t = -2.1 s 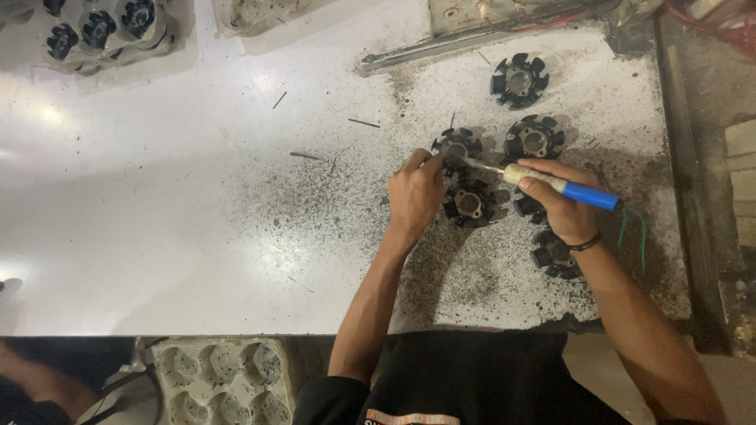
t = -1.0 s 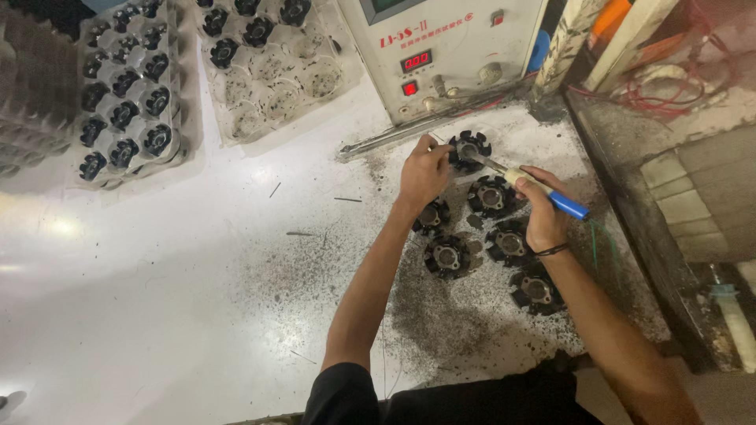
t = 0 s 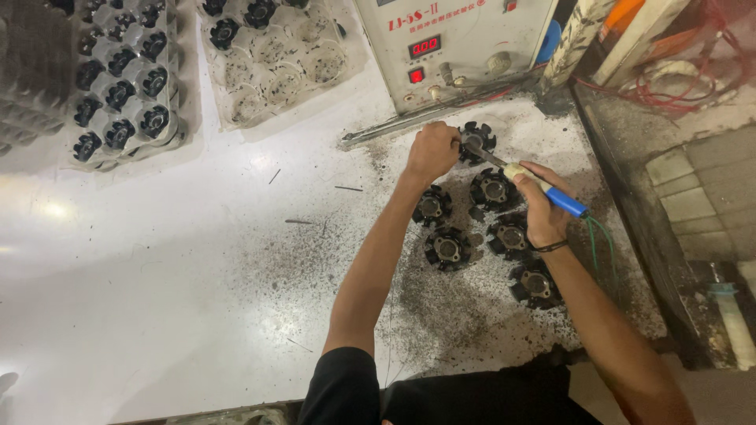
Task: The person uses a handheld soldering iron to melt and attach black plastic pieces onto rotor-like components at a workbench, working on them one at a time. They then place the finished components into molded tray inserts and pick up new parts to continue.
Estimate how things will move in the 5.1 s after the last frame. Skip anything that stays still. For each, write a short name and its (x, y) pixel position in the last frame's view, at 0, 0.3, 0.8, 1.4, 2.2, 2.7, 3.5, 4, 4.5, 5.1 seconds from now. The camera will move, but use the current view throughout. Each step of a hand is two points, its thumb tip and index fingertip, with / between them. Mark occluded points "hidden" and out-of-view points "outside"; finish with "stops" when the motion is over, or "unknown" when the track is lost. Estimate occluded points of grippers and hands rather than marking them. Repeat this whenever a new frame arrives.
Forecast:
soldering iron with blue and cream handle: (528, 179) (532, 179) (527, 176) (558, 238) (559, 240) (560, 238) (581, 308) (574, 307) (572, 309) (577, 303)
short piece of solder wire: (457, 141) (459, 142) hidden hidden hidden hidden (490, 232) hidden hidden hidden
left hand: (455, 141)/(458, 140) (456, 143)/(459, 143) (457, 143)/(457, 141) (465, 195)/(476, 185) (472, 194)/(478, 188) (472, 193)/(477, 190) (482, 249)/(491, 233) (482, 253)/(487, 244) stops
right hand: (518, 177)/(520, 163) (520, 178)/(522, 164) (522, 176)/(523, 160) (552, 233)/(553, 217) (551, 237)/(551, 218) (552, 237)/(550, 219) (577, 305)/(576, 291) (569, 303)/(569, 287) (563, 303)/(566, 285) (572, 300)/(572, 280)

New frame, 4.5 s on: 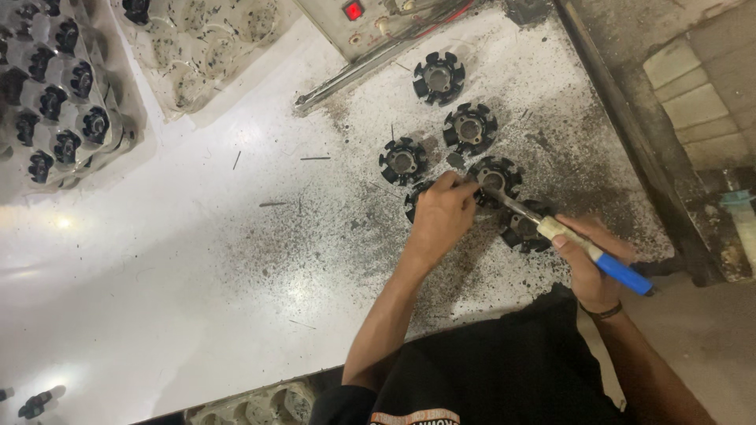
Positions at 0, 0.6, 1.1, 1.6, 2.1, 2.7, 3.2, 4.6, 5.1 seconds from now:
soldering iron with blue and cream handle: (569, 240) (574, 234) (584, 229) (631, 262) (623, 295) (624, 290) (630, 286) outside outside
short piece of solder wire: hidden hidden hidden hidden (507, 237) (499, 234) (498, 233) (372, 253) (391, 245)
left hand: (468, 197)/(477, 185) (466, 192)/(474, 183) (473, 186)/(474, 180) (497, 232)/(496, 222) (499, 245)/(501, 237) (497, 249)/(505, 237) (500, 248)/(504, 238) (365, 251)/(365, 251) (391, 256)/(385, 260)
right hand: (559, 235)/(561, 215) (568, 230)/(568, 209) (573, 226)/(574, 205) (623, 264)/(622, 244) (603, 296)/(599, 272) (604, 294)/(597, 270) (610, 292)/(603, 271) outside outside

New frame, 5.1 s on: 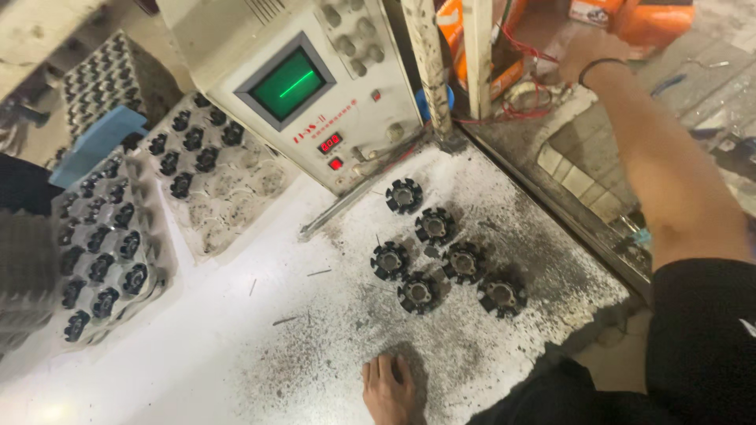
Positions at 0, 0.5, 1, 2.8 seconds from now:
short piece of solder wire: (394, 343) (409, 335) (422, 328) hidden
red test lead wires: (522, 89) (532, 71) (525, 60) (555, 243)
left hand: (399, 359)/(394, 365) (401, 352)/(396, 353) (418, 328)/(418, 325) unknown
right hand: (548, 71)/(559, 46) (545, 77)/(576, 59) (561, 48)/(547, 31) (585, 263)/(567, 253)

